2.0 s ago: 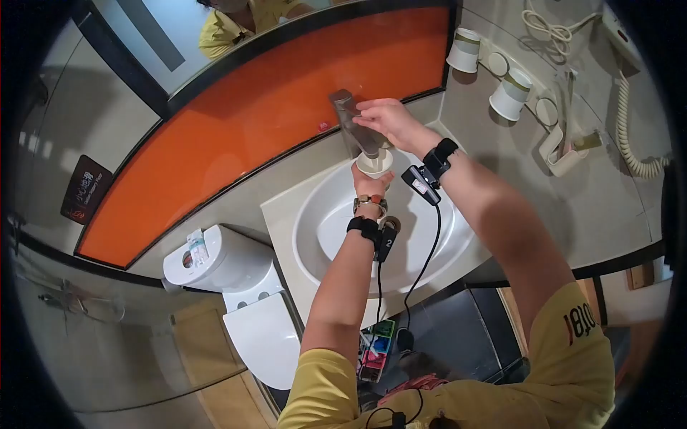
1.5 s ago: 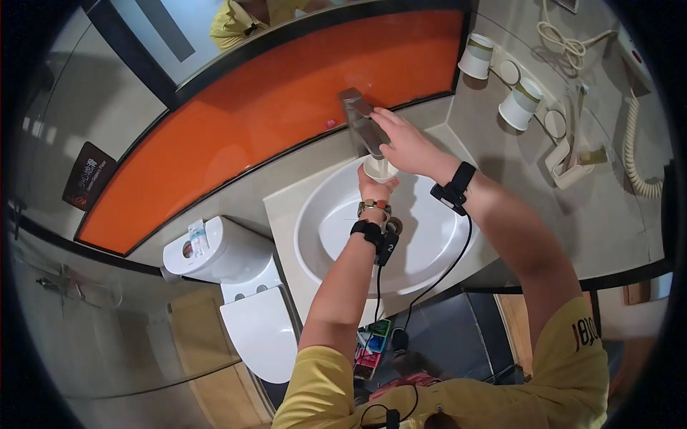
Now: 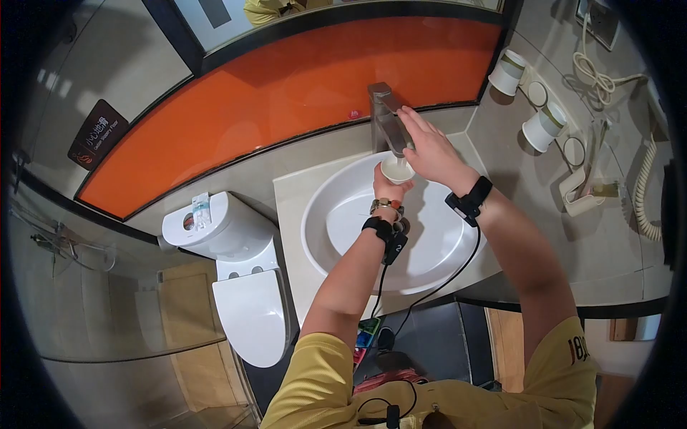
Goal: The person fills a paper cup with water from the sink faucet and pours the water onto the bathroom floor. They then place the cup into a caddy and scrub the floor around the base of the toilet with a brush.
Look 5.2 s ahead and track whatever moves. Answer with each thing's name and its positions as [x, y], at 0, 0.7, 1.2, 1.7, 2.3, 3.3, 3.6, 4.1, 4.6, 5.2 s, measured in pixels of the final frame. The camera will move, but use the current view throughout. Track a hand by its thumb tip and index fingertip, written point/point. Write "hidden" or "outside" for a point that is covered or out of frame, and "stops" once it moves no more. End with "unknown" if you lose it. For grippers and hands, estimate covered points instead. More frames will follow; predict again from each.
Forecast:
white paper cup: [397, 169] [398, 168] [399, 173] [303, 292] [188, 414] [248, 369] [237, 341] [238, 340] [219, 280] [227, 304]
left hand: [409, 183]/[387, 162] [410, 182]/[388, 161] [412, 189]/[386, 167] [321, 313]/[283, 275] [196, 421]/[179, 407] [270, 402]/[267, 403] [270, 401]/[268, 401] [271, 399]/[268, 398] [260, 391]/[257, 393] [265, 394]/[262, 395]
right hand: [413, 147]/[405, 112] [413, 148]/[404, 112] [425, 159]/[419, 126] [322, 327]/[315, 284] [196, 423]/[180, 402] [250, 369]/[246, 364] [240, 343]/[237, 337] [241, 343]/[239, 335] [218, 285]/[223, 276] [223, 309]/[231, 302]

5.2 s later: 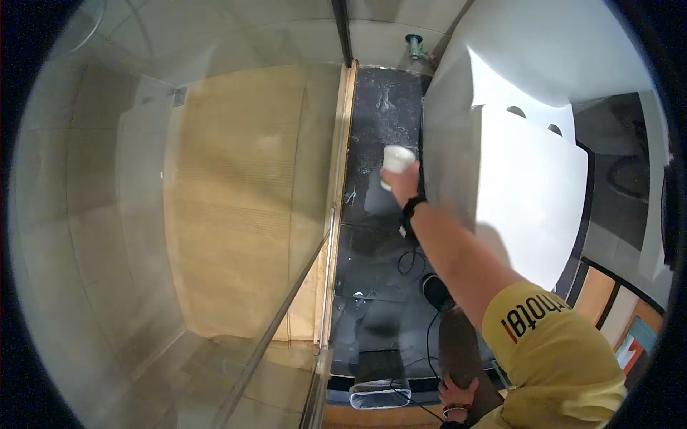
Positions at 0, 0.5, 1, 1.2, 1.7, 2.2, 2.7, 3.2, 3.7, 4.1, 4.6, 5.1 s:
white paper cup: [397, 162] [395, 326] [533, 372] [561, 359] [577, 313] [591, 290] [590, 317] [601, 319] [569, 361] [558, 345] [538, 300] [534, 290]
left hand: [477, 377]/[445, 373] [476, 387]/[450, 377] [475, 389]/[454, 378] [491, 382]/[475, 369] [514, 381]/[507, 369] [514, 382]/[511, 372] [519, 370]/[514, 368] [569, 363]/[569, 354] [577, 369]/[571, 355] [567, 348]/[560, 343] [563, 342]/[549, 341] [565, 349]/[556, 350]
right hand: [382, 170]/[405, 160] [398, 343]/[405, 311] [543, 380]/[547, 355] [567, 367]/[574, 343] [580, 317]/[582, 314] [592, 294]/[593, 297] [592, 319]/[593, 320] [604, 329]/[607, 318] [577, 370]/[583, 349] [570, 346]/[564, 337] [548, 297]/[545, 294] [612, 310]/[609, 306]

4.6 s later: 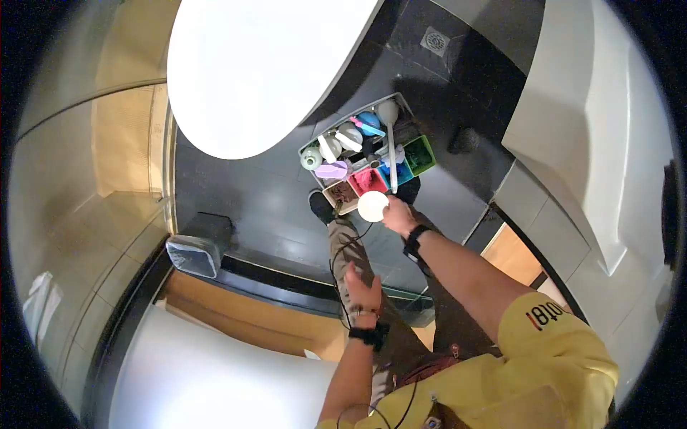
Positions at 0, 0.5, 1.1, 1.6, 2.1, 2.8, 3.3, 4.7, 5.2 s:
white paper cup: [372, 206] [372, 189] stops
left hand: [380, 278]/[352, 261] [391, 296]/[376, 289] [411, 330]/[406, 327] [432, 319]/[428, 316] [435, 308]/[422, 304] [449, 293]/[415, 303] [438, 287]/[413, 299] [436, 293]/[415, 304] [438, 289]/[414, 297]
right hand: [385, 206]/[384, 202] [455, 253]/[447, 241] [567, 230]/[611, 181] unknown

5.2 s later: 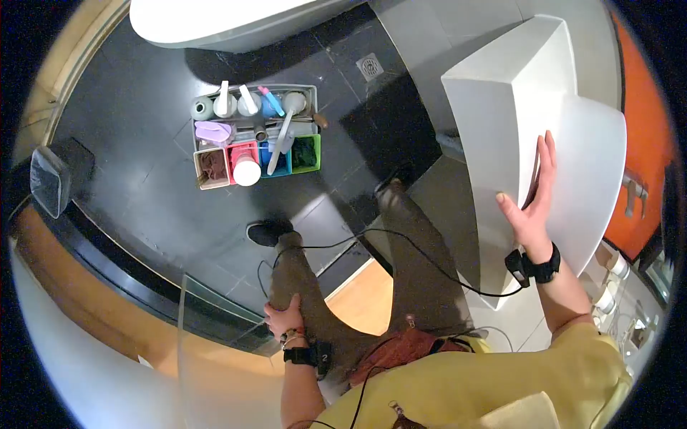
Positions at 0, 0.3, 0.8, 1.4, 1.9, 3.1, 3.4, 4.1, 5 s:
left hand: [298, 298]/[266, 305] [307, 303]/[276, 311] [306, 301]/[272, 307] [305, 297]/[270, 302] [284, 278]/[248, 291] [274, 283]/[249, 293] [259, 295]/[240, 309] [287, 304]/[266, 314] [270, 289]/[250, 304]

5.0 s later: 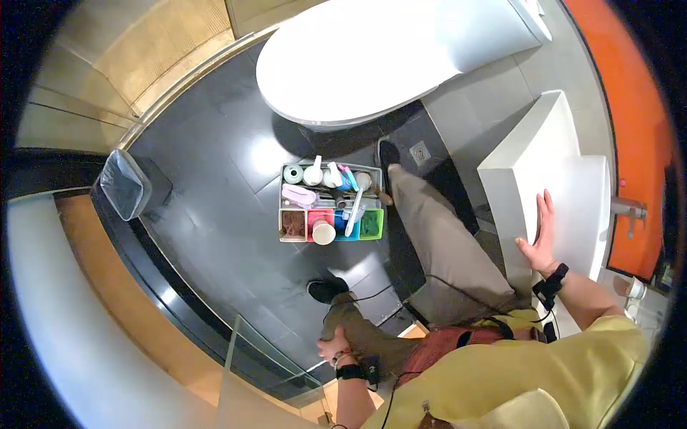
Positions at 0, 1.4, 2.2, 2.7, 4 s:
left hand: [342, 328]/[318, 342] [318, 320]/[300, 338] [319, 325]/[300, 342] [318, 320]/[297, 339] [329, 334]/[311, 349]

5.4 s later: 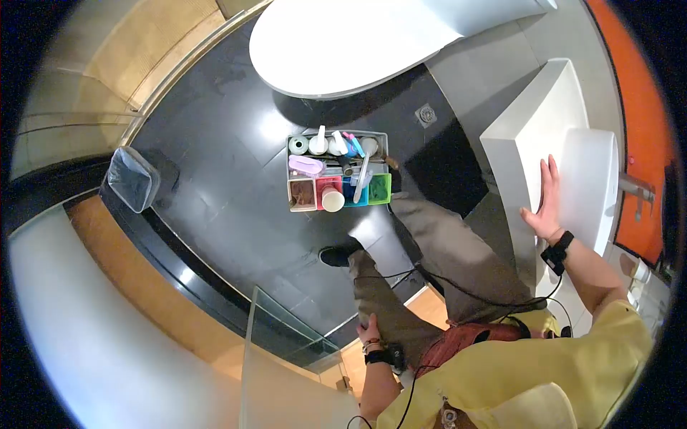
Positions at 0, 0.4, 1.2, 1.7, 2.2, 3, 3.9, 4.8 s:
left hand: [375, 314]/[360, 321] [355, 316]/[344, 319] [328, 330]/[326, 330] [326, 333]/[325, 335] [386, 358]/[390, 357] [381, 356]/[383, 357] [295, 357]/[295, 356] [255, 346]/[254, 340]
right hand: [524, 208]/[545, 161] [526, 209]/[548, 162] [539, 223]/[565, 171] [536, 220]/[561, 169] [531, 211]/[557, 159] [531, 209]/[555, 162] [532, 216]/[557, 163] [524, 169]/[544, 125]

